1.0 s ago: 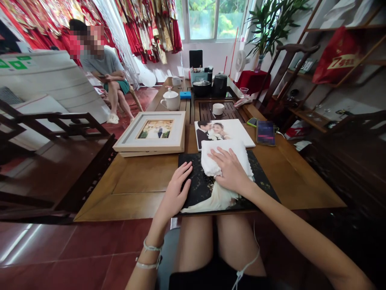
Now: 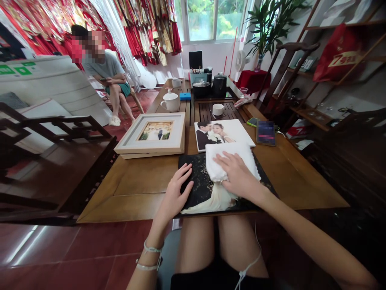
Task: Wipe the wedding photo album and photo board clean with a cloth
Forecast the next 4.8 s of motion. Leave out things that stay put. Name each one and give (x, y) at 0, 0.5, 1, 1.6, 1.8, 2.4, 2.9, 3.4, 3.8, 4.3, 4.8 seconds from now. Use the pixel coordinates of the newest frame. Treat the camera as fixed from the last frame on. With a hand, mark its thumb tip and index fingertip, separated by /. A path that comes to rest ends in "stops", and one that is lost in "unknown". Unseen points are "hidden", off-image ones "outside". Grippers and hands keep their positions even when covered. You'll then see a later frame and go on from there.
white folded cloth: (230, 163) (234, 162) (241, 183) (255, 197) (255, 170) (258, 181) (259, 197) (255, 170) (248, 181) (233, 193) (241, 158)
right hand: (226, 179)/(214, 159) (231, 178)/(217, 160) (250, 205)/(224, 184) (270, 224)/(240, 198) (260, 186)/(243, 167) (269, 203)/(245, 179) (267, 224)/(238, 197) (259, 192)/(240, 170) (258, 203)/(235, 180) (240, 219)/(215, 193) (234, 173)/(222, 152)

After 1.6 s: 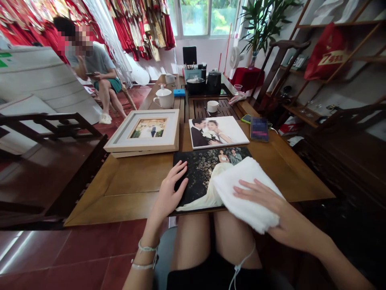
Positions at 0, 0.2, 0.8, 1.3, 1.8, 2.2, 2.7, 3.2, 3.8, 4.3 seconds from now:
white folded cloth: (249, 193) (249, 166) (252, 177) (253, 192) (249, 166) (243, 177) (228, 189) (235, 155) (252, 160) (224, 190)
right hand: (263, 217)/(235, 194) (254, 181)/(237, 163) (263, 198)/(239, 175) (261, 217)/(233, 193) (253, 187)/(234, 166) (252, 198)/(229, 176) (235, 214)/(210, 189) (229, 170)/(216, 149) (256, 179)/(237, 158) (237, 216)/(206, 192)

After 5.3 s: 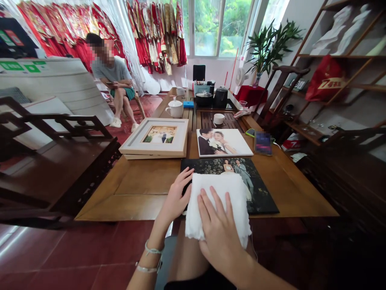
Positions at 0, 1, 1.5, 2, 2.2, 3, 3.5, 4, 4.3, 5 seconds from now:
white folded cloth: (218, 208) (222, 173) (203, 167) (224, 163) (222, 185) (221, 171) (232, 179) (229, 196) (247, 188) (245, 206)
right hand: (203, 227)/(198, 195) (213, 185)/(206, 171) (189, 163)/(186, 162) (220, 178)/(208, 162) (217, 207)/(202, 184) (214, 188)/(201, 165) (232, 198)/(214, 172) (238, 225)/(208, 193) (252, 211)/(229, 185) (258, 234)/(224, 198)

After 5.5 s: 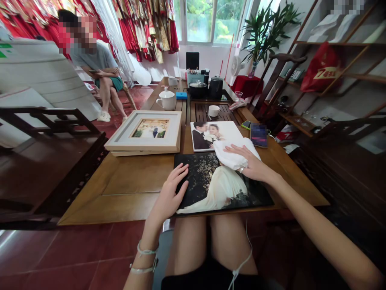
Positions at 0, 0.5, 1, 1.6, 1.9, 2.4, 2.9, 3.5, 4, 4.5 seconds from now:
white folded cloth: (236, 155) (254, 202) (232, 158) (229, 168) (229, 179) (218, 163) (215, 207) (212, 211) (200, 157) (210, 159)
right hand: (239, 170)/(225, 152) (264, 230)/(236, 196) (234, 173)/(218, 155) (231, 187)/(210, 164) (231, 205)/(209, 175) (214, 179)/(200, 158) (200, 234)/(193, 194) (194, 240)/(188, 202) (187, 153)/(186, 155) (205, 167)/(196, 155)

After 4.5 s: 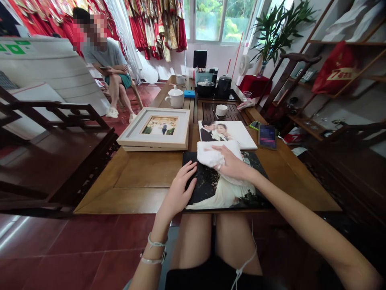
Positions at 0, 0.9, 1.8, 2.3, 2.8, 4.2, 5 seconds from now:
white folded cloth: (220, 158) (224, 162) (232, 189) (253, 159) (246, 195) (248, 168) (246, 182)
right hand: (215, 165)/(205, 153) (218, 177)/(208, 155) (235, 214)/(210, 182) (246, 172)/(235, 151) (252, 222)/(226, 191) (250, 185)/(231, 163) (251, 203)/(226, 176)

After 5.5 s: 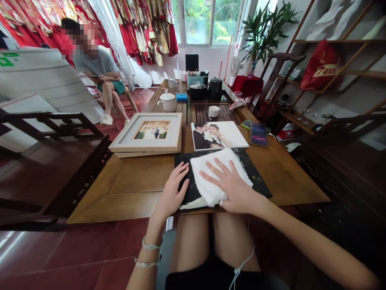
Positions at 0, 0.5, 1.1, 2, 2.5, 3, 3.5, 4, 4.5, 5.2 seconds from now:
white folded cloth: (220, 176) (241, 158) (240, 184) (218, 171) (205, 159) (217, 180) (217, 163) (220, 206) (223, 155) (226, 155)
right hand: (224, 199)/(201, 173) (236, 172)/(224, 152) (231, 206)/(219, 175) (203, 168)/(198, 161) (194, 157)/(189, 156) (208, 205)/(195, 174) (208, 178)/(200, 156) (228, 238)/(196, 199) (220, 171)/(207, 152) (221, 170)/(210, 151)

